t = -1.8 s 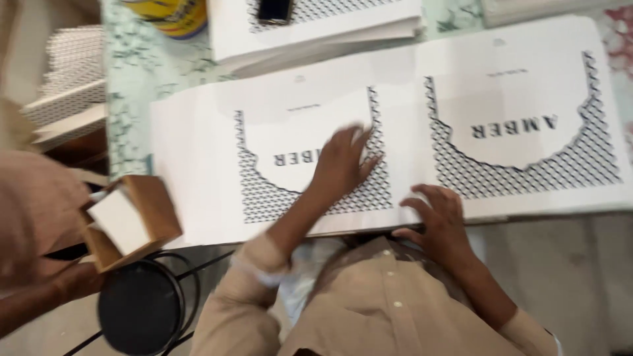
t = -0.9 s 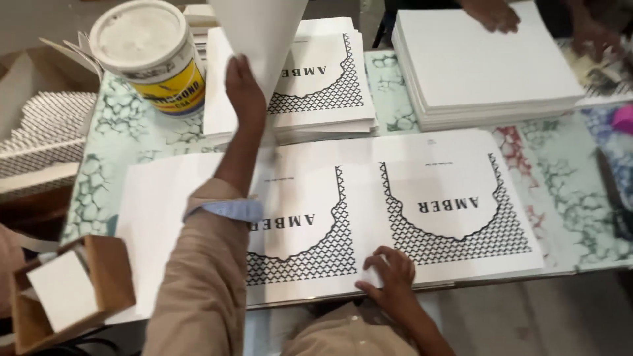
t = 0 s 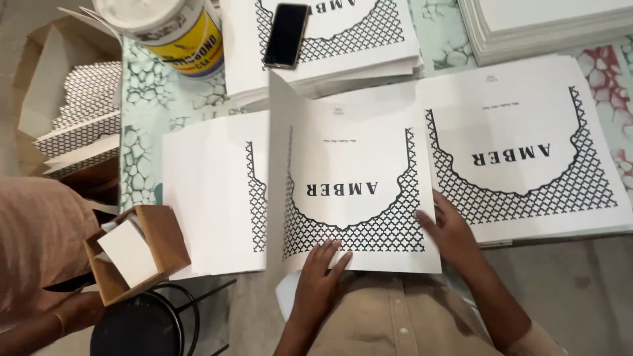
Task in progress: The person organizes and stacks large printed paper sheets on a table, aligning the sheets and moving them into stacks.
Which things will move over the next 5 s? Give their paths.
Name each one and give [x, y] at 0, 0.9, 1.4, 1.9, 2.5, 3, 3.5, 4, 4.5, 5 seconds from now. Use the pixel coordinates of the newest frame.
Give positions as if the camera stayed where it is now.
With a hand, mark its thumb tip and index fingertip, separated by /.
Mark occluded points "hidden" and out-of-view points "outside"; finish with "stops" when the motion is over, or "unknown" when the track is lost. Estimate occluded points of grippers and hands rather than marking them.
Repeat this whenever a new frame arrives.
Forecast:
white AMBER printed sheet: [351, 178] [311, 187] [313, 183] [309, 186] stops
left hand: [344, 271]/[350, 253] [312, 245]/[292, 224] [353, 266]/[350, 234] [351, 263]/[346, 234] [380, 168]/[383, 155] [374, 169]/[375, 158] [368, 174]/[372, 165] [368, 175]/[372, 164] [367, 169]/[372, 159] [368, 170]/[373, 159]
right hand: [419, 209]/[422, 191] [383, 209]/[388, 181] [378, 211]/[385, 182] [375, 213]/[381, 184] [375, 213]/[383, 185] [371, 214]/[378, 185] [487, 106]/[447, 57] [392, 152]/[375, 145] [385, 215]/[380, 200] [383, 206]/[377, 183]

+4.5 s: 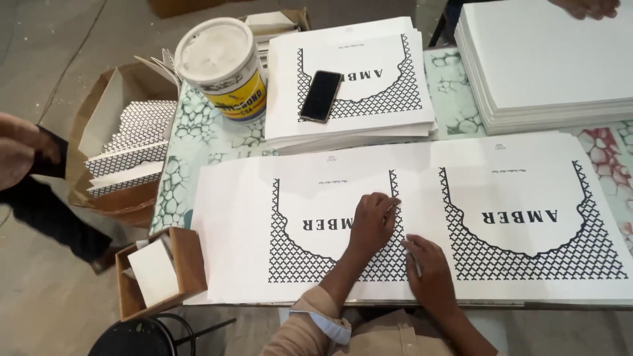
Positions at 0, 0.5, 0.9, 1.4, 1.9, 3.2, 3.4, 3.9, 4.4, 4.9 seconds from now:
white AMBER printed sheet: [554, 54] [554, 54] [554, 54] [554, 54] [554, 54] [554, 54] [572, 116] [563, 192] [520, 215] [518, 217]
left hand: [393, 211]/[397, 202] [393, 212]/[399, 202] [396, 208]/[400, 201] [399, 206]/[403, 197] [399, 206]/[403, 199] [401, 210]/[406, 202] [405, 210]/[404, 196] [399, 198]/[402, 178] [397, 193]/[398, 170] [396, 195]/[399, 173]
right hand: [408, 258]/[404, 243] [407, 248]/[402, 225] [427, 256]/[411, 250] [402, 256]/[402, 251] [401, 257]/[400, 251] [489, 192]/[508, 166] [553, 155]/[556, 135] [591, 275]/[600, 264] [545, 293]/[548, 281] [544, 295]/[544, 284]

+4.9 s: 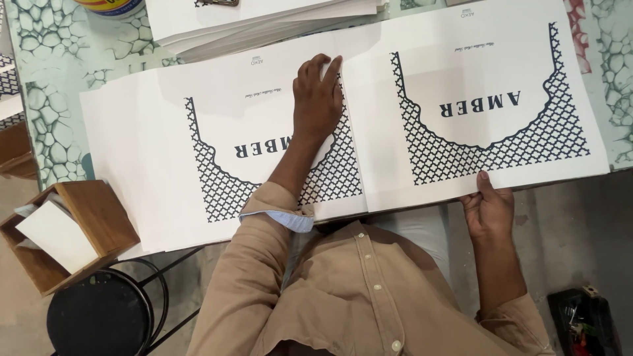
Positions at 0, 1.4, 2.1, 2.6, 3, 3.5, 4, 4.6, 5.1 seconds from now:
white AMBER printed sheet: [259, 10] hidden hidden hidden hidden hidden hidden hidden outside
left hand: [337, 89]/[338, 59] [345, 88]/[337, 63] [345, 88]/[337, 62] [346, 88]/[340, 62] [345, 88]/[341, 62] [341, 80]/[335, 52] [344, 77]/[339, 49] [369, 203]/[348, 155] [294, 29]/outside
right hand: [482, 173]/[483, 163] [424, 200]/[418, 208] [374, 215]/[371, 200] [373, 215]/[371, 201] [373, 216]/[371, 202] [372, 216]/[370, 202] [373, 214]/[371, 201] [372, 210]/[374, 179] [372, 201]/[375, 172]

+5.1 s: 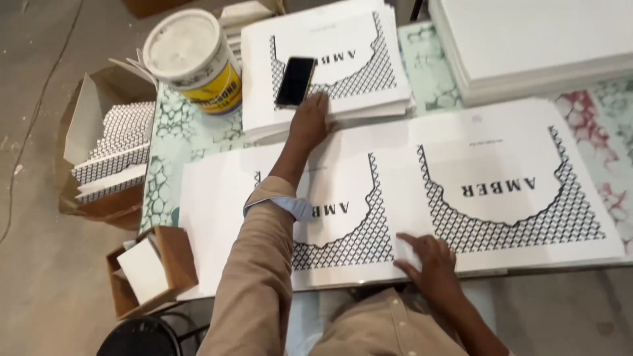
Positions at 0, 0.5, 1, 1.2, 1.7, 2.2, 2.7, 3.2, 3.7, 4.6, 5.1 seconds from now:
white AMBER printed sheet: [322, 61] [321, 55] [206, 20] [288, 75] [317, 201] [312, 196] [305, 198] stops
white AMBER printed sheet: [539, 35] [539, 35] [539, 35] [539, 35] [539, 35] [539, 35] [539, 35] [509, 52] [553, 92] [491, 161] [487, 161]
left hand: [336, 121]/[324, 94] [325, 93]/[319, 91] [238, 51]/[250, 54] [256, 124]/[260, 105] [325, 281]/[325, 252] [320, 275]/[315, 246] [374, 186]/[371, 171] [374, 175]/[376, 165] [371, 171]/[370, 155] [368, 158]/[366, 146] [367, 159]/[366, 147]
right hand: [396, 264]/[400, 236] [397, 261]/[401, 233] [393, 254]/[396, 227] [393, 253]/[395, 225] [395, 232]/[408, 203] [382, 227]/[398, 197] [382, 227]/[395, 195] [548, 101]/[575, 68] [601, 160]/[595, 150] [476, 226]/[476, 216] [476, 228]/[477, 219]

